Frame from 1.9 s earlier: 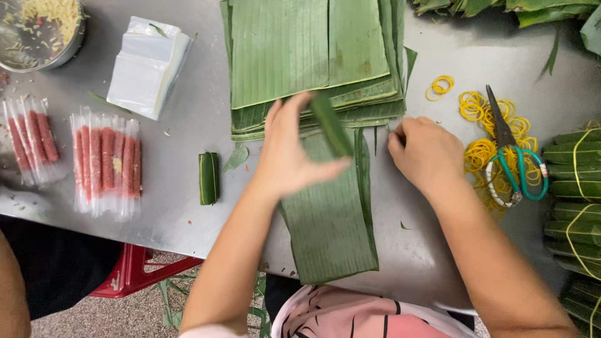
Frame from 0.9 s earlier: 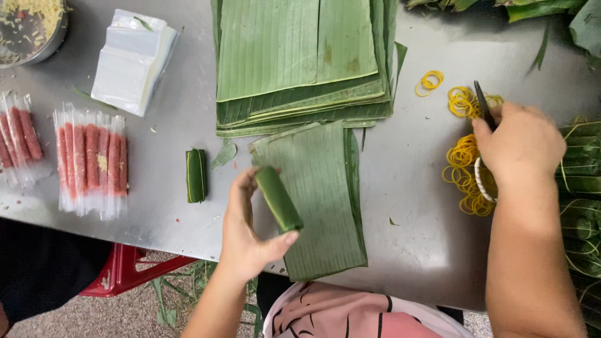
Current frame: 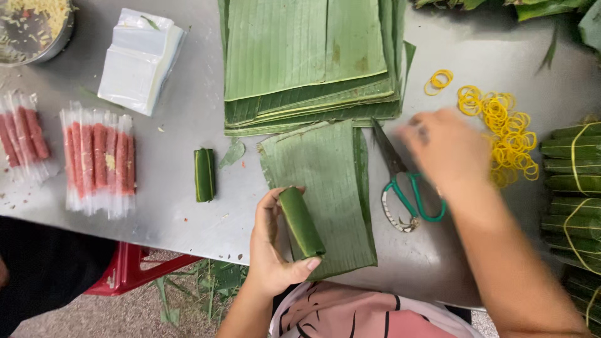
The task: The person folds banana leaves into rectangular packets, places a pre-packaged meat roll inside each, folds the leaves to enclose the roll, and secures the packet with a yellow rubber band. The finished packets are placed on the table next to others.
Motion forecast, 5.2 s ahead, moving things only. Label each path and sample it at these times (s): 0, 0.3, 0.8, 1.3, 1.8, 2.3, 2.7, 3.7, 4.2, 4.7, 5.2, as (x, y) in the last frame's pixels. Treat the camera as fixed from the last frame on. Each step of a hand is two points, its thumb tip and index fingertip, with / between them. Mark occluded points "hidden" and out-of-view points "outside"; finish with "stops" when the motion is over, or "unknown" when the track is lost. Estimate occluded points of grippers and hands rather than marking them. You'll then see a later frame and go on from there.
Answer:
banana leaf packet: (301, 223) (314, 224) (319, 227) (329, 220) (308, 203) (295, 215) (327, 214) (212, 186) (206, 185) stops
yellow rubber band: hidden (435, 87) (442, 115) (353, 210) (333, 228) (322, 208) (349, 220) (217, 184) stops
pale green banana leaf sheet: (276, 45) (276, 45) (276, 45) (276, 45) (276, 45) (276, 45) (276, 45) (273, 51) (284, 147) (324, 147) (204, 183)
narrow banana leaf strip: (355, 39) (355, 39) (355, 39) (355, 39) (355, 39) (355, 39) (355, 39) (357, 44) (360, 88) (392, 98) (425, 127)
left hand: (318, 259)/(284, 188) (331, 264)/(300, 188) (332, 267)/(304, 190) (307, 259)/(343, 186) (330, 242)/(302, 169) (330, 228)/(252, 182) (359, 245)/(302, 180) (226, 219)/(228, 179) (248, 159)/(257, 147) (303, 193)/(309, 174) (201, 152)/(222, 131)
right hand: (403, 131)/(417, 126) (437, 98)/(443, 91) (445, 123)/(457, 120) (367, 206)/(366, 201) (343, 249)/(346, 246) (413, 197)/(364, 178) (357, 239)/(333, 218) (314, 85)/(298, 75) (351, 174)/(351, 164) (378, 168)/(357, 169) (544, 168)/(543, 188)

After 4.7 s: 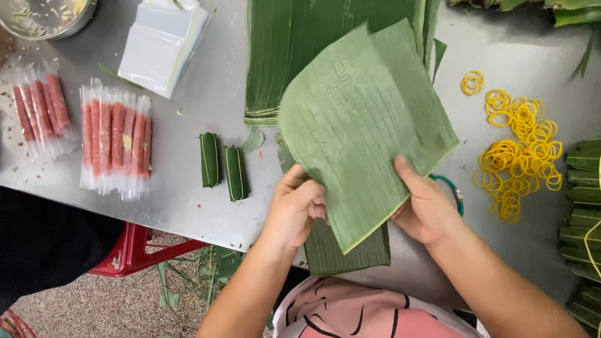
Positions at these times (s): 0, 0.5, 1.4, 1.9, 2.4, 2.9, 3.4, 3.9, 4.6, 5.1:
pale green banana leaf sheet: (347, 141) (226, 170) (248, 183) (259, 189) (78, 269) (263, 200) (280, 154) (296, 181) (349, 235) (346, 262)
narrow banana leaf strip: (421, 94) (454, 126) hidden hidden hidden hidden hidden hidden hidden hidden
dark green banana leaf strip: hidden hidden hidden hidden hidden (270, 56) (269, 178) (288, 188) (339, 234) (343, 267)
left hand: (321, 186)/(328, 167) (224, 137)/(244, 117) (242, 172)/(260, 167) (218, 185)/(231, 168) (92, 265)/(86, 239) (254, 211)/(259, 189) (271, 177)/(278, 164) (288, 173)/(306, 171) (327, 205)/(348, 205) (352, 247)/(355, 241)
right hand: (400, 166)/(376, 165) (586, 177)/(581, 198) (449, 160)/(423, 178) (320, 224)/(309, 236) (311, 192)/(292, 166) (267, 116)/(265, 94) (321, 237)/(317, 207) (407, 233)/(400, 231) (362, 231)/(349, 188) (349, 228)/(368, 217)

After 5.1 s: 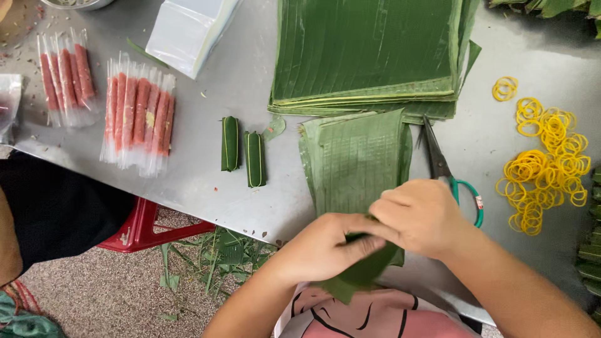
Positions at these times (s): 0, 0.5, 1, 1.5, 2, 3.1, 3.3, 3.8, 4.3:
pale green banana leaf sheet: (362, 258) (352, 180) (349, 187) (354, 193) (352, 186) (347, 200) (352, 200) (355, 196) hidden
dark green banana leaf strip: (357, 263) (352, 184) (349, 194) (354, 199) (352, 191) (347, 207) (353, 209) (358, 209) hidden
plastic-wrapped pink meat roll: (169, 125) (167, 109) (249, 164) (356, 212) (356, 208) hidden hidden hidden hidden
plastic-wrapped pink meat roll: (160, 122) (159, 106) (190, 134) stops
left hand: (368, 244)/(370, 239) (181, 120)/(166, 106) (263, 174)/(255, 155) (326, 210)/(325, 221) (351, 233)/(348, 207) (353, 275)/(352, 254) (351, 240)/(352, 227) (356, 225)/(354, 209) (352, 202)/(350, 187)
right hand: (365, 225)/(386, 215) (365, 227)/(346, 203) (346, 238)/(343, 192) (387, 209)/(392, 223) (378, 237)/(365, 210) (367, 226)/(359, 203) (376, 250)/(368, 215) (369, 232)/(366, 205) (370, 209)/(365, 184)

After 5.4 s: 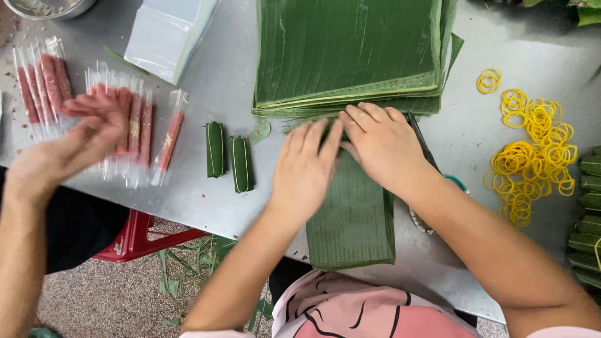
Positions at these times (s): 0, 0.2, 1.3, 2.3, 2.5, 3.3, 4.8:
banana leaf wrapper forming a packet: (340, 133) (338, 129) (350, 204) (367, 222) (383, 265) (390, 236) (379, 232)
left hand: (333, 158)/(332, 123) (136, 139)/(74, 119) (362, 217)/(360, 177) (384, 255)/(379, 184) (369, 265)/(393, 203) (371, 262)/(390, 205) (371, 270)/(368, 179)
right hand: (348, 146)/(346, 114) (348, 146)/(348, 114) (373, 218)/(372, 168) (377, 263)/(368, 210) (384, 273)/(370, 251) (403, 212)/(386, 202) (416, 164)/(409, 180)

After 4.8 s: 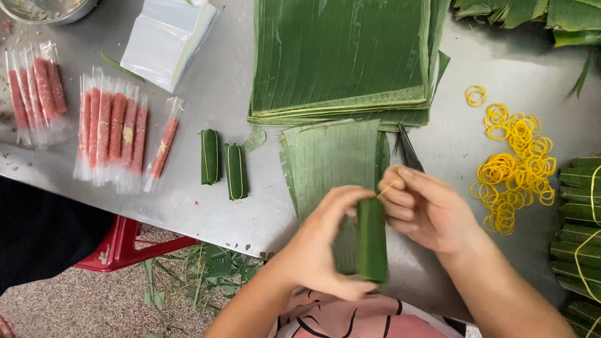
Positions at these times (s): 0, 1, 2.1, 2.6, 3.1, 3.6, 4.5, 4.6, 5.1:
banana leaf packet: (236, 171) (236, 171) (236, 171) (236, 171) (217, 153) (218, 164) stops
banana leaf packet: (209, 157) (209, 157) (209, 157) (209, 157) (199, 150) (200, 157) stops
banana leaf wrapper forming a packet: (372, 240) (357, 238) (377, 220) (335, 199) (232, 163) (236, 171) stops
yellow rubber band: (387, 187) (366, 223) (373, 219) (336, 190) (230, 163) (233, 171) stops
large dark green banana leaf sheet: (340, 51) (340, 51) (340, 51) (340, 51) (333, 43) (346, 40) (320, 199) (320, 201) (88, 211)
left hand: (364, 278)/(360, 189) (366, 254)/(324, 204) outside (319, 231)/(313, 164) (240, 170)/(200, 141) (358, 233)/(351, 184) (279, 224)/(280, 209) (279, 225)/(282, 211) (239, 249)/(233, 217)
right hand: (405, 175)/(399, 190) (379, 217)/(364, 181) (402, 196)/(383, 190) (364, 188)/(349, 180) (340, 104)/(338, 75) (358, 67)/(361, 55) (329, 221)/(330, 170) (319, 218)/(323, 159) (309, 216)/(311, 169)

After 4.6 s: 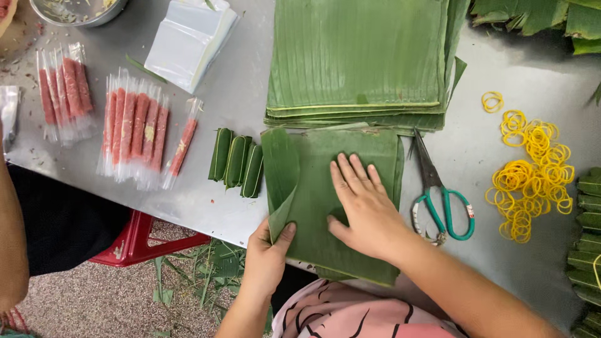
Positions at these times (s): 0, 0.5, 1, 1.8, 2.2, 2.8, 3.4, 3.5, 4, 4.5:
large dark green banana leaf sheet: (331, 204) (112, 205) (363, 171) (331, 180) (322, 180) (331, 200) (334, 191) (322, 191) (251, 177) (252, 183)
left hand: (290, 226)/(293, 212) (252, 247)/(246, 216) (312, 211)/(312, 188) (305, 192)/(308, 176) (291, 189)/(305, 187) (250, 172)/(268, 168) (319, 188)/(330, 180) (305, 186)/(316, 178) (249, 183)/(247, 169) (264, 193)/(258, 175)
right hand: (330, 221)/(335, 162) (320, 218)/(323, 172) (379, 222)/(376, 209) (370, 259)/(369, 200) (404, 273)/(396, 200) (432, 228)/(408, 188) (380, 244)/(388, 219) (385, 254)/(403, 252) (384, 194)/(388, 194) (261, 191)/(269, 181)

